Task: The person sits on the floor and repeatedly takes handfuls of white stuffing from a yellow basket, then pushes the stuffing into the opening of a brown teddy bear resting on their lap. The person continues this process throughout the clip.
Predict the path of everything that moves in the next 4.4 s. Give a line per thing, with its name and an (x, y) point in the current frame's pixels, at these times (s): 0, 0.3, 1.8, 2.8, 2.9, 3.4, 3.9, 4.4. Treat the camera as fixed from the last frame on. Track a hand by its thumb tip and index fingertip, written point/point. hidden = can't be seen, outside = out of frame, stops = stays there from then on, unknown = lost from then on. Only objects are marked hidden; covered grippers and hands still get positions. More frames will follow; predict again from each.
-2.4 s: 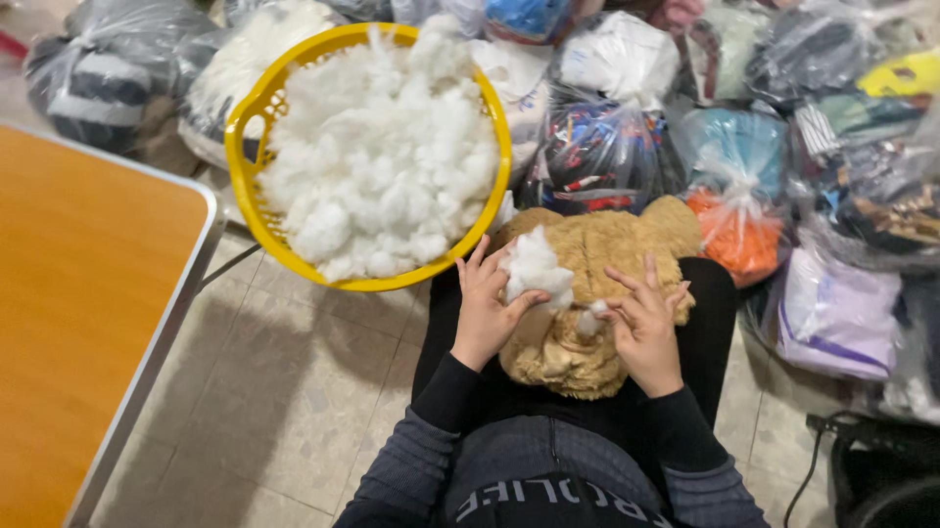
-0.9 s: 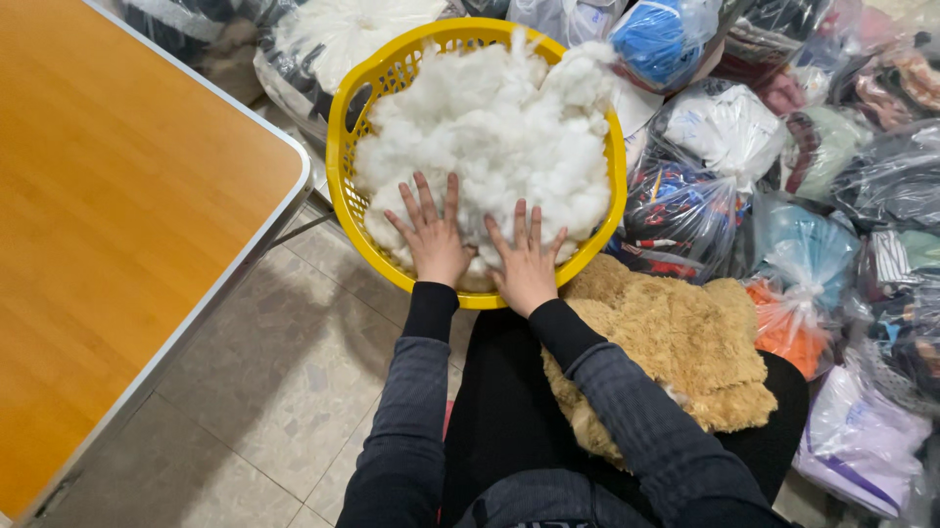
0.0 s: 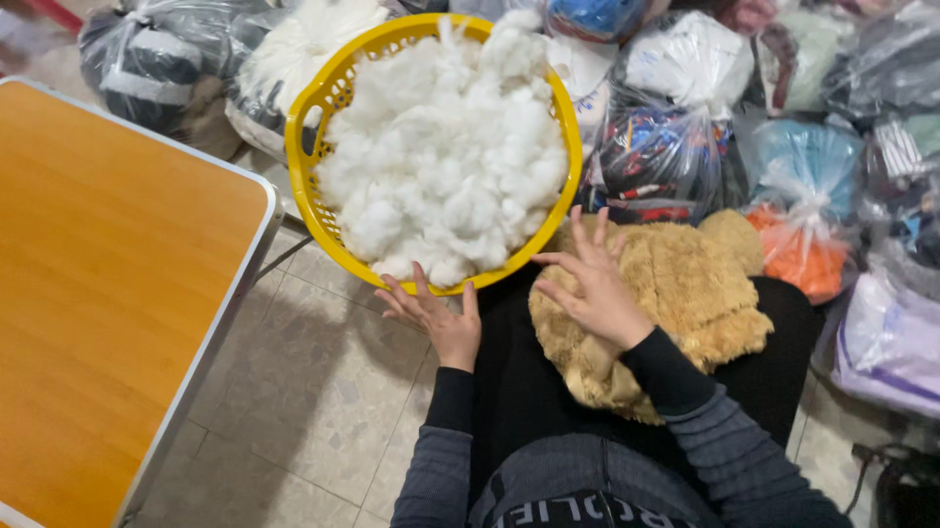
clump of white stuffing: hidden (676, 340) (682, 355) hidden hidden (672, 352) (709, 347) (713, 350)
left hand: (471, 283)/(415, 262) (574, 322)/(550, 286) (652, 359)/(658, 350) (639, 361)/(637, 366) (636, 358)/(636, 365) (652, 362)/(644, 368) (650, 373)/(650, 375) (683, 361)/(650, 353)
right hand: (540, 286)/(537, 262) (690, 308)/(690, 295) (691, 360)/(700, 361) (652, 353)/(660, 349) (652, 357)/(660, 354) (687, 363)/(682, 360) (741, 357)/(729, 347) (735, 362)/(724, 348)

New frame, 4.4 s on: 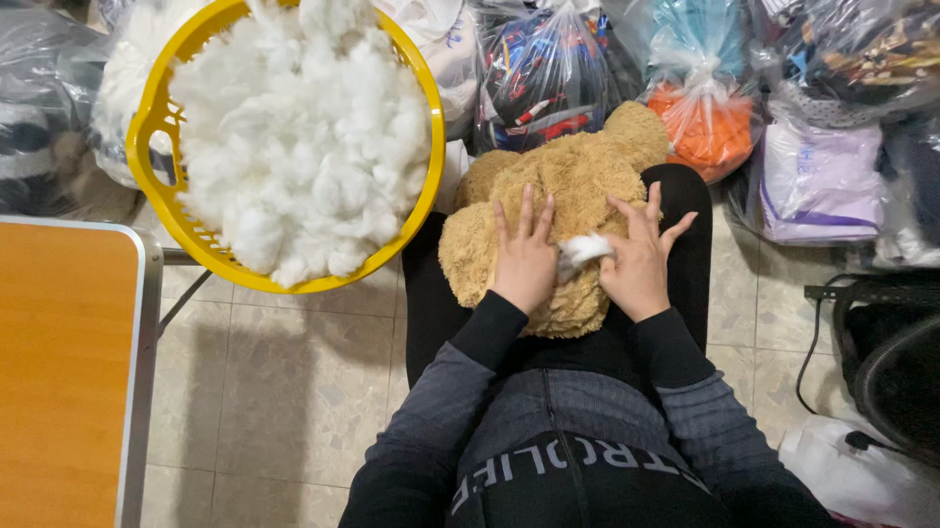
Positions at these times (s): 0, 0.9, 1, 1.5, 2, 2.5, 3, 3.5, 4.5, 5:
clump of white stuffing: (583, 252) (578, 260) (577, 262) (580, 249) (545, 245) (536, 240) (528, 241) (537, 236) (311, 260) hidden
left hand: (570, 272)/(539, 273) (540, 278)/(549, 274) (545, 281)/(548, 279) (565, 256)/(547, 249) (561, 301)/(556, 219) (518, 260)/(527, 230) (514, 252)/(520, 231) (543, 250)/(535, 228) (332, 248)/(285, 240) (334, 248)/(317, 200)
right hand: (610, 257)/(597, 247) (619, 265)/(597, 251) (620, 266)/(595, 252) (598, 262)/(598, 252) (565, 284)/(562, 255) (552, 275)/(561, 255) (567, 257)/(561, 264) (546, 244)/(547, 243) (433, 249)/(423, 216) (371, 255)/(342, 200)

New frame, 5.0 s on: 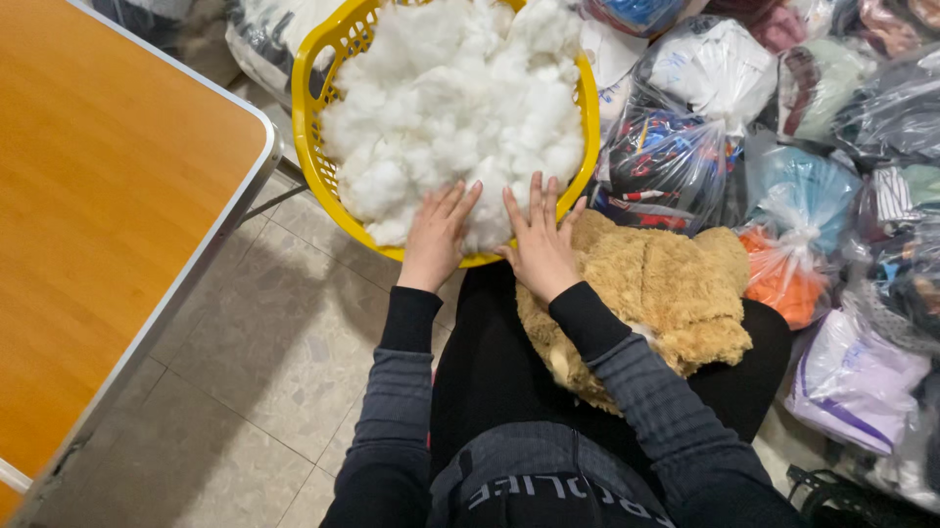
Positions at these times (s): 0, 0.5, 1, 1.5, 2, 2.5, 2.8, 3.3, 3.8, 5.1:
clump of white stuffing: hidden hidden hidden hidden (645, 333) (645, 333) (645, 333) (632, 330) (621, 331) (621, 328)
left hand: (466, 227)/(482, 180) (454, 208)/(470, 149) (453, 229)/(370, 169) (459, 226)/(390, 154) (500, 241)/(448, 192) (503, 234)/(477, 160) (520, 251)/(464, 177) (624, 318)/(621, 311) (641, 355)/(625, 347) (608, 339)/(602, 338)
right hand: (498, 251)/(507, 192) (498, 224)/(504, 151) (487, 231)/(501, 154) (498, 228)/(506, 149) (636, 258)/(649, 232) (700, 332)/(719, 308) (707, 332)/(723, 310) (667, 349)/(681, 344) (650, 350)/(662, 345) (657, 343)/(665, 343)

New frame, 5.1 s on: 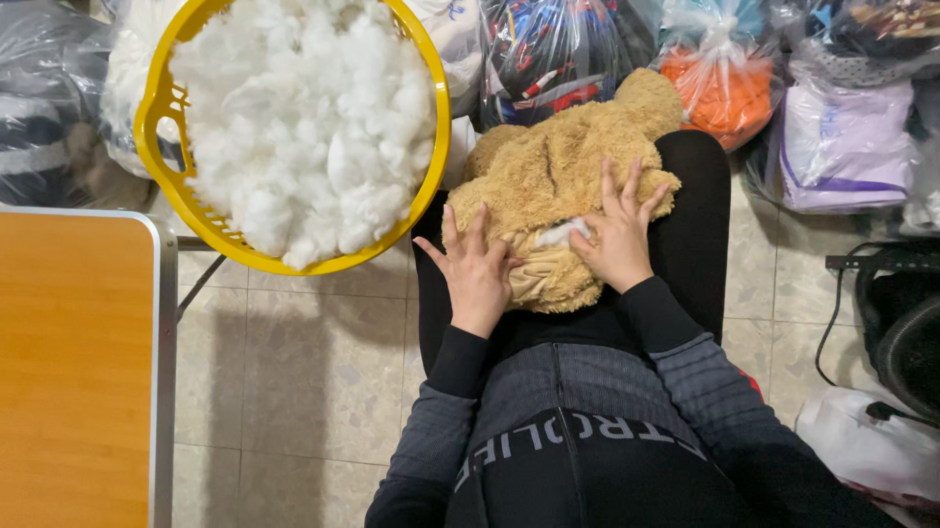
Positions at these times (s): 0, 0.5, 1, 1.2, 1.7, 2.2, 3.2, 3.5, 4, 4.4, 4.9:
clump of white stuffing: (560, 233) (556, 235) (532, 242) (521, 243) (543, 237) (550, 234) (529, 263) (539, 254) (558, 238) (592, 222) (590, 221)
left hand: (513, 256)/(505, 259) (511, 261)/(502, 261) (515, 258)/(504, 260) (515, 258)/(504, 257) (499, 257)/(489, 258) (514, 260)/(502, 258) (500, 227)/(488, 233) (504, 229)/(491, 237) (510, 229)/(496, 236) (521, 246)/(518, 253) (525, 258)/(514, 254)
right hand: (573, 234)/(583, 230) (565, 234)/(578, 231) (532, 259)/(538, 243) (514, 249)/(521, 246) (546, 226)/(555, 236) (550, 247)/(560, 233) (538, 259)/(542, 259) (538, 254)/(547, 253) (571, 240)/(559, 241) (608, 221)/(602, 214) (611, 216)/(611, 203)

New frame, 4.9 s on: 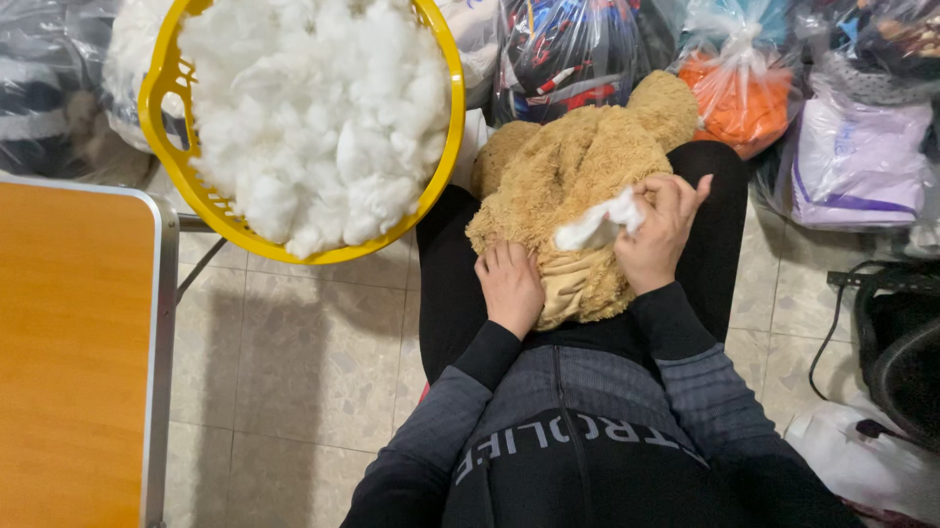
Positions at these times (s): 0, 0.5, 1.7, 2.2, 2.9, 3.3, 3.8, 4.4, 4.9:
clump of white stuffing: (599, 221) (586, 227) (557, 213) (566, 203) (541, 230) (541, 234) (532, 242) (521, 232) (522, 223)
left hand: (533, 256)/(522, 251) (575, 244)/(572, 222) (544, 230)/(548, 212) (566, 226)/(545, 178) (537, 232)/(531, 199) (539, 236)/(532, 203) (547, 241)/(543, 215) (539, 237)/(524, 201) (552, 249)/(510, 184)
right hand: (622, 217)/(624, 204) (595, 233)/(585, 222) (562, 264)/(571, 260) (571, 291)/(570, 296) (608, 254)/(614, 223) (573, 258)/(581, 224) (595, 250)/(588, 258) (608, 217)/(579, 212) (552, 213)/(544, 205)

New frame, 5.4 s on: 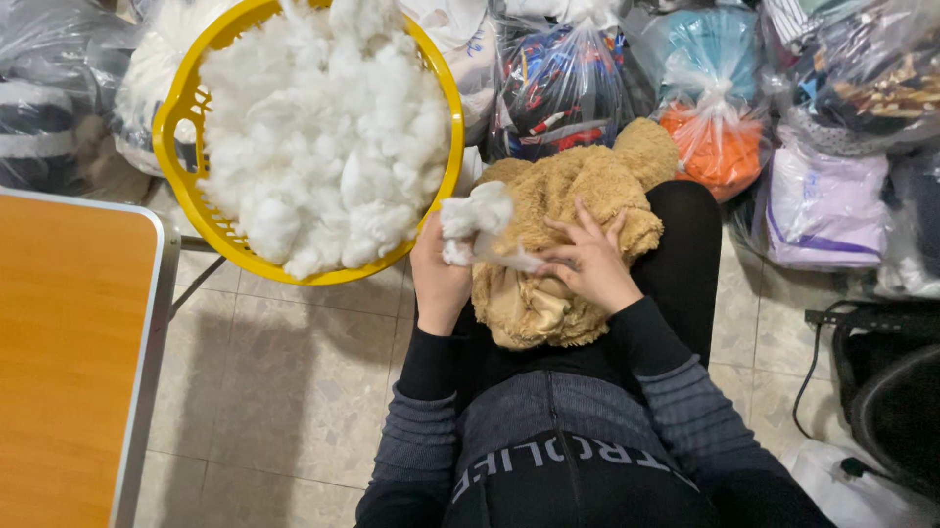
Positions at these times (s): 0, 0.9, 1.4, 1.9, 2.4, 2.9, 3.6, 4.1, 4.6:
brown teddy bear: (570, 238) (558, 243) (558, 243) (558, 243) (546, 239) (551, 236) stops
clump of white stuffing: (476, 223) (517, 218) (362, 203) (172, 178) hidden hidden hidden hidden hidden
left hand: (472, 231)/(470, 210) (543, 262)/(505, 203) (367, 230)/(357, 219) (195, 169)/(119, 181) (276, 184)/(240, 172) (282, 234)/(263, 219) (550, 300)/(539, 291) (532, 309)/(519, 308) (534, 308)/(523, 306)
right hand: (540, 277)/(538, 261) (546, 224)/(545, 221) (447, 255)/(434, 221) (468, 264)/(457, 243) (404, 279)/(394, 246) (479, 247)/(469, 220) (576, 282)/(565, 270) (580, 281)/(567, 272) (544, 303)/(541, 281)

